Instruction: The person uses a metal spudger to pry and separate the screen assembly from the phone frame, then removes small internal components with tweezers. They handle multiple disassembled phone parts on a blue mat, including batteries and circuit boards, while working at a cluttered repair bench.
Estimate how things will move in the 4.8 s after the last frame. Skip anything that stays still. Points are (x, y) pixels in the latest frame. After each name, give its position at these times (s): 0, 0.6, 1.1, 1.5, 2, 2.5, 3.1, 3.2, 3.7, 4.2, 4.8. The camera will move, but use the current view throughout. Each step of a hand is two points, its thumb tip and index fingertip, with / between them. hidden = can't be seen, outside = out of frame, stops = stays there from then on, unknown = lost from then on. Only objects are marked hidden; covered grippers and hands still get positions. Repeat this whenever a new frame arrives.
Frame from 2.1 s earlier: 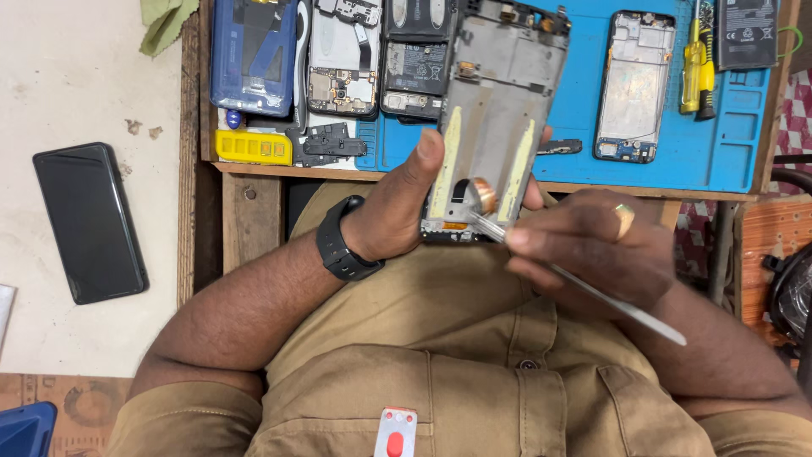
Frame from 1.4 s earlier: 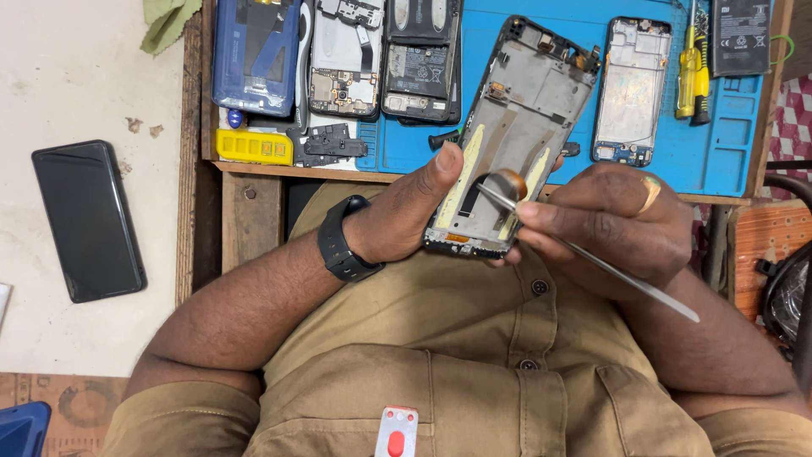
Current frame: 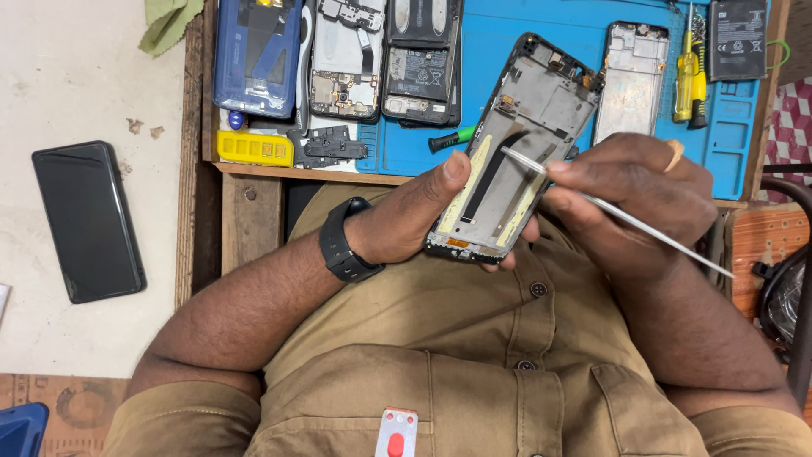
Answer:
phone screen assembly with grey metal frame: (516, 147) (514, 147) (509, 145) (516, 146) (515, 151) (513, 150) (509, 149) (506, 150) (509, 144) (510, 145) (497, 143)
long metal tweezers: (617, 212) (635, 181) (615, 199) (666, 201) (630, 116) (640, 137) (609, 120) (603, 117) (593, 197) (572, 190) (549, 187)
left hand: (449, 157)/(533, 182) (448, 151)/(534, 183) (440, 144)/(533, 175) (448, 150)/(532, 180) (464, 167)/(528, 203) (462, 162)/(528, 191) (463, 158)/(527, 197) (461, 156)/(527, 196) (459, 153)/(526, 178) (458, 148)/(533, 187) (444, 137)/(514, 162)
right hand: (548, 185)/(561, 164) (569, 152)/(582, 135) (555, 172)/(565, 150) (621, 182)/(623, 149) (530, 125)/(573, 122) (546, 148)/(577, 145) (524, 120)/(560, 124) (522, 117)/(555, 123) (518, 194)/(547, 186) (504, 185)/(535, 167) (489, 200)/(513, 175)

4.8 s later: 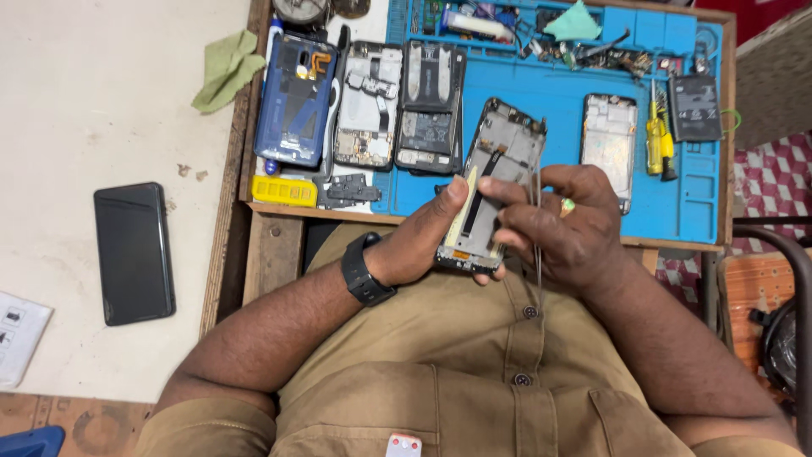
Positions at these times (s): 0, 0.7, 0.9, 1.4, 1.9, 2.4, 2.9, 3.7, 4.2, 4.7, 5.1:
phone screen assembly with grey metal frame: (492, 185) (481, 185) (474, 173) (484, 182) (477, 161) (471, 158) (488, 163) (478, 163) (486, 164) (479, 165) (473, 162)
long metal tweezers: (538, 222) (532, 219) (514, 245) (547, 203) (616, 293) (565, 314) (563, 299) (562, 310) (562, 301) (564, 302) (575, 299)
left hand: (448, 179)/(508, 202) (448, 172)/(507, 197) (435, 161)/(499, 180) (436, 174)/(505, 176) (397, 199)/(518, 169) (396, 195)/(513, 161) (427, 200)/(515, 180) (423, 168)/(511, 171) (436, 185)/(510, 173) (424, 167)/(508, 171) (412, 158)/(504, 162)
right hand: (487, 234)/(507, 212) (493, 219)/(502, 190) (477, 247)/(479, 213) (504, 229)/(504, 182) (580, 299)/(584, 263) (513, 302)/(526, 280) (505, 283)/(513, 254) (506, 281)/(512, 259) (503, 281)/(503, 258) (506, 289)/(506, 261) (518, 283)/(524, 251)

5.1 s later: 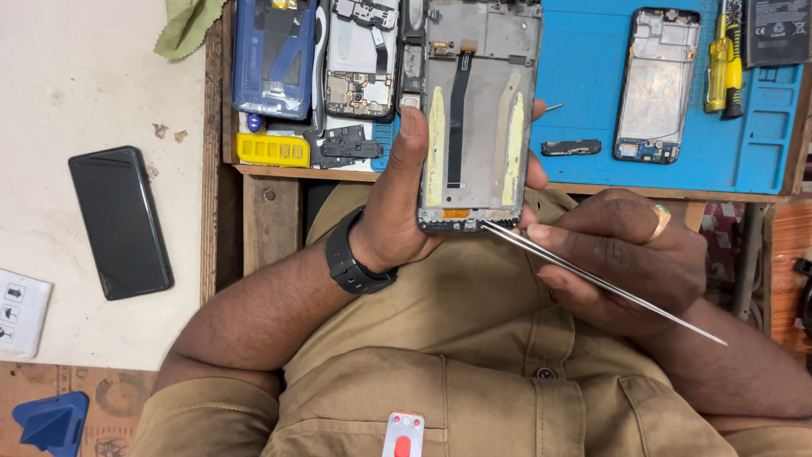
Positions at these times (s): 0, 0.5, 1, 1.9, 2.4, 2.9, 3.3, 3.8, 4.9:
phone screen assembly with grey metal frame: (480, 112) (470, 109) (488, 110) (519, 157) (527, 182) (527, 192) (540, 191) (536, 194) (528, 193)
long metal tweezers: (604, 283) (645, 284) (611, 288) (677, 247) (777, 123) (735, 142) (755, 124) (729, 114) (729, 169)
left hand: (397, 112)/(522, 108) (373, 125)/(516, 103) (387, 138)/(527, 97) (434, 176)/(531, 184) (453, 184)/(553, 188) (457, 196)/(542, 206) (464, 192)/(544, 209) (466, 185)/(549, 199) (467, 187)/(538, 215)
right hand: (534, 261)/(542, 224) (578, 253)/(599, 229) (547, 247)/(559, 236) (613, 229)/(643, 193) (708, 145)/(723, 73) (626, 149)/(678, 108) (679, 116)/(685, 92) (656, 115)/(652, 85) (625, 165)/(666, 161)

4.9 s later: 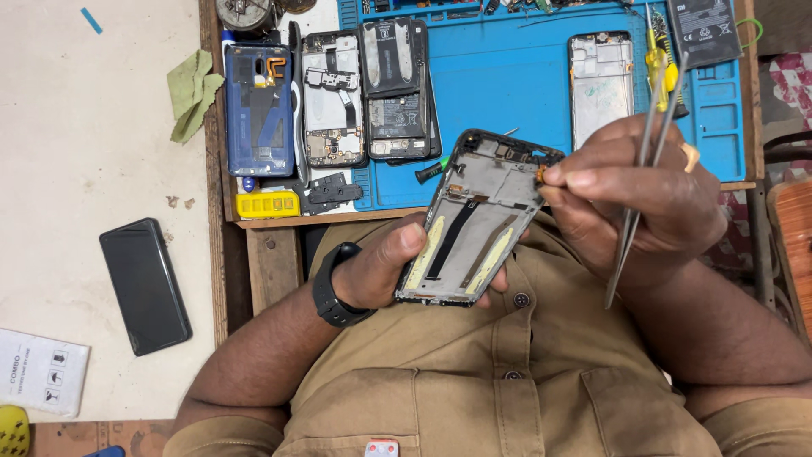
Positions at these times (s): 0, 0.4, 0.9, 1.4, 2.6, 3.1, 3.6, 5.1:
phone screen assembly with grey metal frame: (478, 218) (478, 236) (484, 238) (493, 217) (500, 202) (501, 204) (478, 188) (483, 207)
long metal tweezers: (642, 178) (628, 243) (691, 180) (685, 174) (667, 170) (668, 172) (617, 159) (582, 267)
left hand: (411, 224)/(502, 235) (407, 244)/(495, 257) (414, 249)/(497, 274) (488, 283)/(469, 159) (485, 252)/(460, 157) (487, 254)/(463, 163) (435, 236)/(490, 191) (406, 227)/(497, 236)
right hand: (557, 183)/(582, 178) (539, 227)/(565, 244) (599, 188)/(638, 175) (643, 200)/(663, 155) (619, 176)/(629, 152) (626, 183)/(628, 158) (552, 182)/(581, 125) (527, 252)/(546, 229)

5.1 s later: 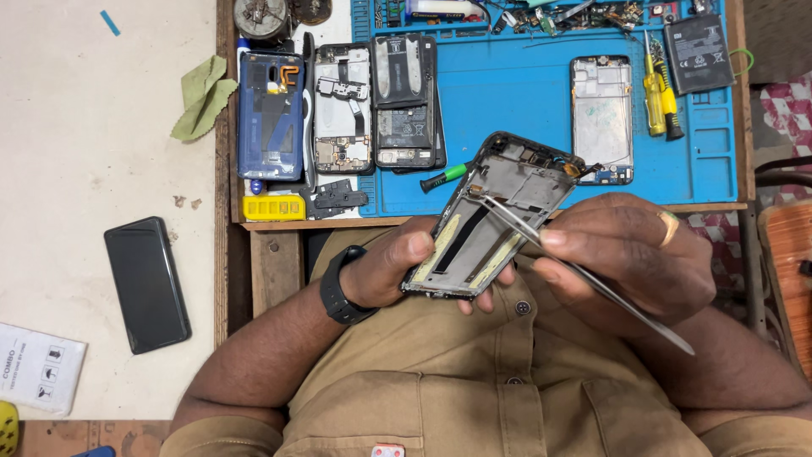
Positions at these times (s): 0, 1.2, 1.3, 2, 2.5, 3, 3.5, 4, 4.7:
phone screen assembly with grey metal frame: (491, 217) (493, 217) (494, 217) (495, 220) (495, 218) (493, 208) (489, 202) (480, 179) (422, 147)
long metal tweezers: (587, 275) (600, 262) (601, 265) (613, 266) (601, 268) (587, 257) (581, 248) (648, 241) (522, 318)
left hand: (419, 233)/(502, 245) (429, 233)/(503, 251) (428, 231)/(503, 251) (434, 229)/(504, 249) (438, 235)/(502, 251) (439, 217)/(503, 244) (438, 206)/(500, 232) (415, 189)/(499, 202) (366, 190)/(472, 173)
right hand: (534, 261)/(554, 238) (534, 244)/(549, 214) (533, 245)/(550, 216) (542, 245)/(551, 219) (536, 233)/(540, 210) (522, 212)/(535, 204) (519, 198)/(531, 195) (578, 224)/(576, 186) (481, 293)/(470, 279)

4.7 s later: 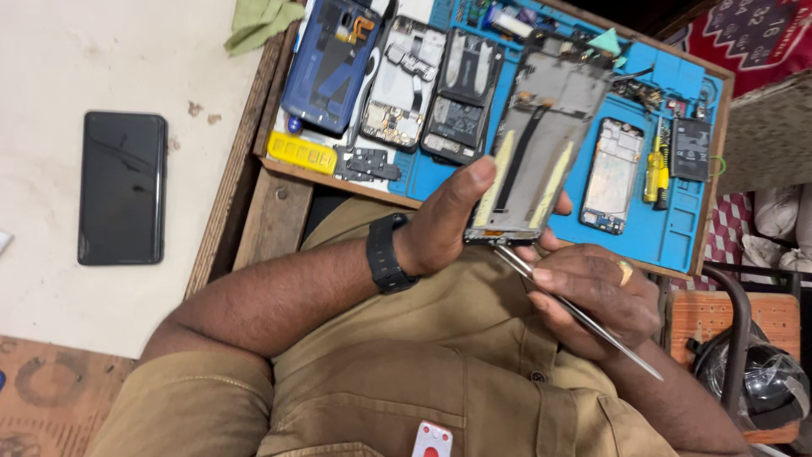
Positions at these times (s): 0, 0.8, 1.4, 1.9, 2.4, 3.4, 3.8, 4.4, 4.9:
phone screen assembly with grey metal frame: (537, 140) (544, 141) (530, 141) (520, 142) (516, 140) (541, 165) (538, 172) (534, 164) (530, 162)
long metal tweezers: (579, 312) (580, 301) (576, 303) (575, 304) (587, 295) (567, 307) (558, 306) (565, 312) (593, 264)
left hand: (481, 159)/(554, 179) (486, 170)/(551, 192) (475, 151)/(552, 172) (463, 154)/(545, 167) (457, 153)/(536, 159) (480, 184)/(542, 204) (479, 187)/(536, 210) (481, 178)/(537, 203) (490, 185)/(538, 204)
right hand: (534, 286)/(538, 269) (530, 272)/(537, 255) (533, 276)/(540, 258) (532, 277)/(542, 260) (550, 268)/(564, 248) (514, 288)/(534, 262) (504, 283)/(527, 263) (516, 275)/(536, 264) (543, 255)/(544, 244)

